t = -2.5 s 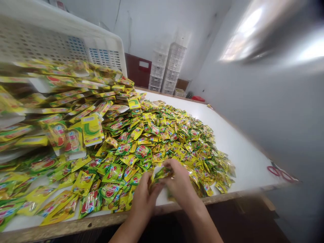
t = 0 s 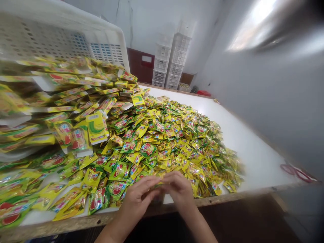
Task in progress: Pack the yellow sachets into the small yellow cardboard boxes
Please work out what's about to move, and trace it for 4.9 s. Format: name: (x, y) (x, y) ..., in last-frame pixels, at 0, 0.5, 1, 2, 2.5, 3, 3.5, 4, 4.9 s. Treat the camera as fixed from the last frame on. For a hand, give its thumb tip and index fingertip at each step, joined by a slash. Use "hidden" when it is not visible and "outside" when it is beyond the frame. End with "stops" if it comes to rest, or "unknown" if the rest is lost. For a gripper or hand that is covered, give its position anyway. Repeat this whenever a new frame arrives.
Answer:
small yellow cardboard box: hidden hidden hidden hidden hidden hidden (139, 179) (141, 194) (144, 195)
small yellow cardboard box: (97, 128) (97, 128) (97, 128) (97, 128) (92, 125) (86, 127) (83, 128) stops
bunch of yellow-green sachets: hidden (142, 147) (151, 185) (145, 188) (143, 207) (151, 188) (160, 167) (149, 174) (148, 182)
right hand: (163, 188)/(162, 186) (147, 154)/(137, 148) (152, 183)/(157, 173) (148, 197)/(148, 192) (143, 207)/(143, 211) unknown

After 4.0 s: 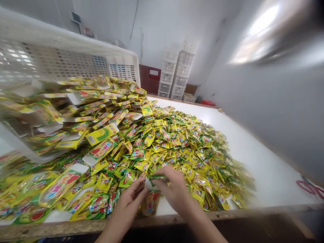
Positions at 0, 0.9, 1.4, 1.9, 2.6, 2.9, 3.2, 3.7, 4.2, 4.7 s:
bunch of yellow-green sachets: (158, 178) (157, 187) hidden hidden hidden hidden hidden hidden hidden hidden
bunch of yellow-green sachets: hidden hidden hidden hidden hidden hidden hidden (141, 166) (129, 180) (131, 180)
left hand: (149, 187)/(151, 176) (157, 200)/(156, 191) (155, 200)/(156, 190) (147, 194)/(156, 189) (151, 185)/(152, 179) (153, 186)/(157, 181) (154, 195)/(159, 188) unknown
right hand: (157, 178)/(154, 176) (157, 190)/(156, 185) (157, 201)/(156, 196) (161, 197)/(159, 195) (156, 184)/(156, 181) (157, 184)/(158, 185) (161, 192)/(158, 191) (145, 170)/(141, 162) (131, 173)/(134, 175) (132, 178)/(135, 176)

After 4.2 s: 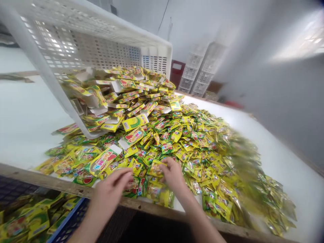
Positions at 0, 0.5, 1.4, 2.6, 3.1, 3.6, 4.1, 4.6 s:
small yellow cardboard box: (133, 138) (133, 138) (177, 187) (188, 198) (185, 192) (187, 194) (137, 185) hidden
bunch of yellow-green sachets: (157, 168) (161, 169) (189, 175) hidden hidden hidden hidden hidden
left hand: (138, 173)/(138, 169) (155, 171)/(152, 175) (181, 185)/(179, 172) (187, 194)/(190, 192) (184, 181)/(185, 174) (186, 190)/(189, 189) (134, 179)/(128, 166) (87, 181)/(87, 177)
right hand: (160, 162)/(161, 165) (162, 168)/(164, 166) (191, 175)/(190, 171) (196, 198)/(198, 196) (191, 181)/(190, 179) (194, 191)/(194, 190) (191, 171)/(189, 161) (140, 200)/(125, 195)

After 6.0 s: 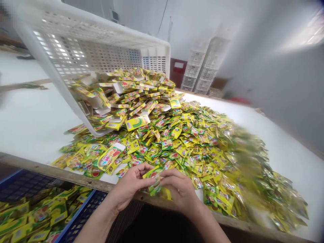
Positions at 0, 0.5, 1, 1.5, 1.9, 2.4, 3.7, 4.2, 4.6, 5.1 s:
small yellow cardboard box: (111, 157) (114, 152) (166, 177) (180, 181) (192, 187) (196, 190) (129, 177) hidden hidden hidden
bunch of yellow-green sachets: (153, 177) (174, 185) (180, 163) (187, 174) hidden hidden hidden hidden hidden hidden
bunch of yellow-green sachets: hidden hidden hidden hidden hidden hidden (168, 190) (164, 184) (168, 182) (164, 177)
left hand: (157, 177)/(157, 171) (125, 156)/(118, 145) (170, 180)/(167, 161) (187, 184)/(183, 172) (199, 192)/(199, 185) (197, 187)/(199, 180) (127, 176)/(119, 164) (121, 182)/(121, 178) (152, 176)/(150, 174) (167, 183)/(169, 176)
right hand: (169, 184)/(160, 185) (171, 185)/(180, 192) (181, 167)/(180, 163) (194, 179)/(187, 176) (198, 186)/(198, 197) (200, 186)/(197, 183) (176, 184)/(170, 185) (168, 188)/(165, 177) (170, 185)/(171, 183) (166, 181)/(165, 172)

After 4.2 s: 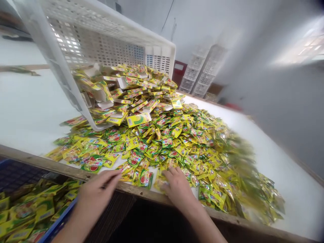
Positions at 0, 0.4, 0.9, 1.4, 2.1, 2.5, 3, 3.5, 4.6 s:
small yellow cardboard box: (139, 119) (139, 119) (139, 119) (140, 115) (163, 171) (165, 176) (159, 176) (157, 177) (157, 177)
bunch of yellow-green sachets: (162, 180) (167, 178) (163, 173) (167, 183) (178, 162) (175, 166) hidden hidden hidden
left hand: (120, 176)/(120, 173) (151, 172)/(149, 170) (166, 178)/(168, 172) (139, 117)/(143, 111) (167, 171)/(167, 168) (170, 178)/(170, 171) (165, 176)/(165, 166) (157, 168)/(161, 164) (161, 164)/(162, 162)
right hand: (165, 184)/(163, 174) (168, 180)/(170, 178) (165, 177)/(164, 168) (168, 188)/(166, 188) (181, 165)/(178, 161) (175, 169)/(175, 164) (169, 174)/(165, 169) (163, 166)/(162, 165) (163, 165)/(163, 165)

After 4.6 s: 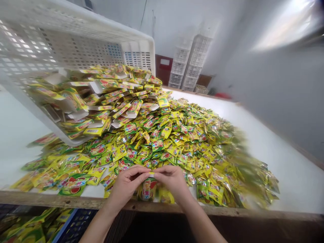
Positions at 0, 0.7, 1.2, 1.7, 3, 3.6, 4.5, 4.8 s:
small yellow cardboard box: hidden hidden hidden hidden (125, 151) (150, 183) (150, 181) (154, 182)
bunch of yellow-green sachets: hidden hidden (160, 146) (151, 171) hidden (158, 166) hidden hidden
left hand: (150, 173)/(152, 171) (147, 186)/(150, 181) unknown
right hand: (153, 174)/(153, 173) (153, 187)/(151, 183) (159, 143)/(162, 140) (151, 178)/(151, 171) unknown

